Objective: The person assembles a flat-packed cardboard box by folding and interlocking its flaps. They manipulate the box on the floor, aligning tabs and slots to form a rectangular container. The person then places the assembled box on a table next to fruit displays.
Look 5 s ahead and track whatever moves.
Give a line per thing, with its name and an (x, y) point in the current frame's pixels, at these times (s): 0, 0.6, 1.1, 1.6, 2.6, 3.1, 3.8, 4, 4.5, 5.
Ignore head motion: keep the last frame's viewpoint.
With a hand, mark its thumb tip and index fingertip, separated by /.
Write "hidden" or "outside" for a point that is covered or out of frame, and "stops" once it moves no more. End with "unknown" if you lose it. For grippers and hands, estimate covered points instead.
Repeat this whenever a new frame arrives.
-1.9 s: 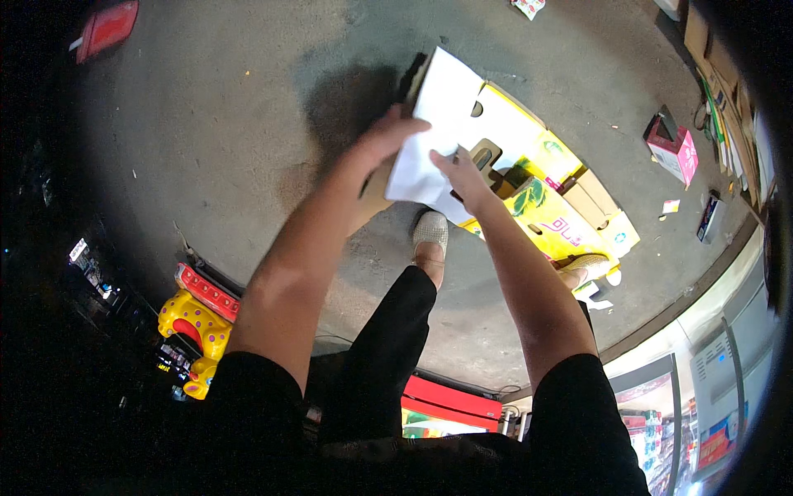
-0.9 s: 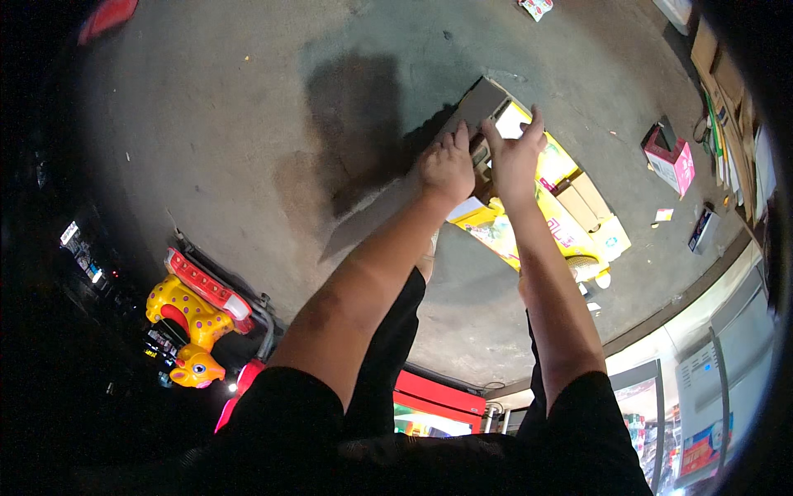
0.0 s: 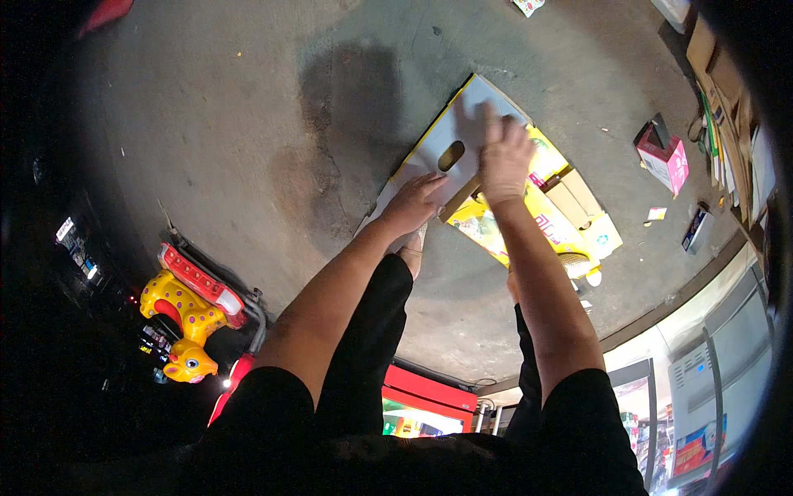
flattened yellow cardboard box: (506, 184) (504, 183) (514, 183) (529, 209) (521, 234) (546, 344) (669, 458) (717, 396) (761, 296) hidden
left hand: (435, 203)/(445, 178) (385, 211)/(377, 213) (366, 145)/(389, 148) (433, 143)/(408, 112) (448, 119)/(408, 113) (375, 112)/(398, 117) (762, 196)/(746, 217) unknown
right hand: (487, 147)/(494, 107) (471, 164)/(471, 158) (472, 176)/(471, 154) (558, 287)/(572, 276) (559, 298)/(555, 284) (556, 433)/(584, 409) outside outside/(682, 495) unknown

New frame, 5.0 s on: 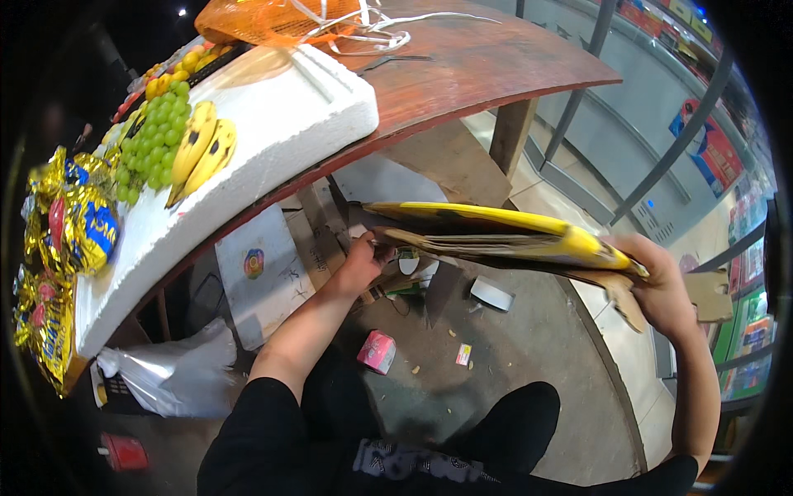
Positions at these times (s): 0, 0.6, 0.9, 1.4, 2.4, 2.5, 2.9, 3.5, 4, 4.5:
flattened yellow cardboard box: (502, 239) (490, 309) (419, 441) (371, 325) (377, 218) (376, 216) (383, 204) (414, 227) stops
left hand: (374, 231)/(383, 230) (267, 254)/(280, 248) (246, 297)/(259, 289) (207, 275)/(215, 262) (359, 254)/(354, 256) (354, 253)/(347, 254) (362, 243)/(353, 245) (350, 272)/(336, 266) (338, 357)/(326, 343) (368, 366)/(347, 337)
right hand: (610, 284)/(604, 247) (636, 252)/(632, 218) (618, 265)/(614, 233) (464, 327)/(449, 318) (465, 296)/(478, 279) (462, 300)/(475, 293) (446, 256)/(457, 248) (520, 325)/(519, 321) (480, 441)/(481, 439) (486, 375)/(495, 361)

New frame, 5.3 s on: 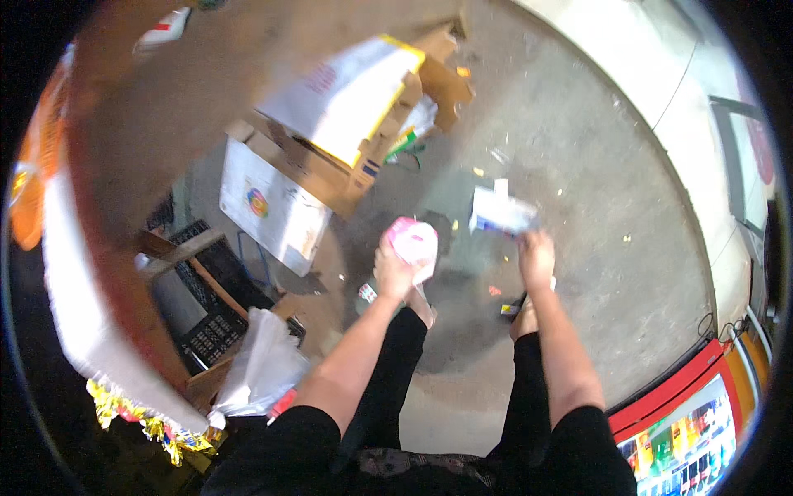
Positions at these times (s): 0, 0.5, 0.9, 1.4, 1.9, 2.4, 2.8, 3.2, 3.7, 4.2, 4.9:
small pink carton: (410, 247) (431, 381) outside (133, 452) (71, 415) hidden hidden hidden hidden hidden hidden
small blue and grey carton: (503, 213) outside hidden hidden hidden hidden hidden hidden hidden hidden hidden
left hand: (427, 262)/(393, 233) (435, 386)/(429, 335) outside outside/(144, 476) (108, 474)/(88, 421) outside/(91, 454) unknown
right hand: (522, 242)/(524, 240) (569, 488)/(572, 492) unknown

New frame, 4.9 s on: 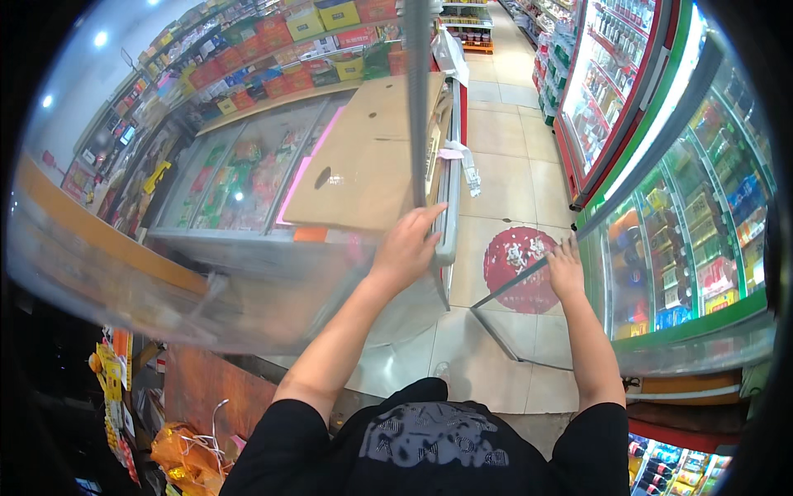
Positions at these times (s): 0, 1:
clear door curtain panel with grey edging: (328, 211) (238, 299)
left hand: (436, 237)/(441, 207) (415, 194)/(374, 185)
right hand: (551, 260)/(549, 255) (592, 251)/(594, 252)

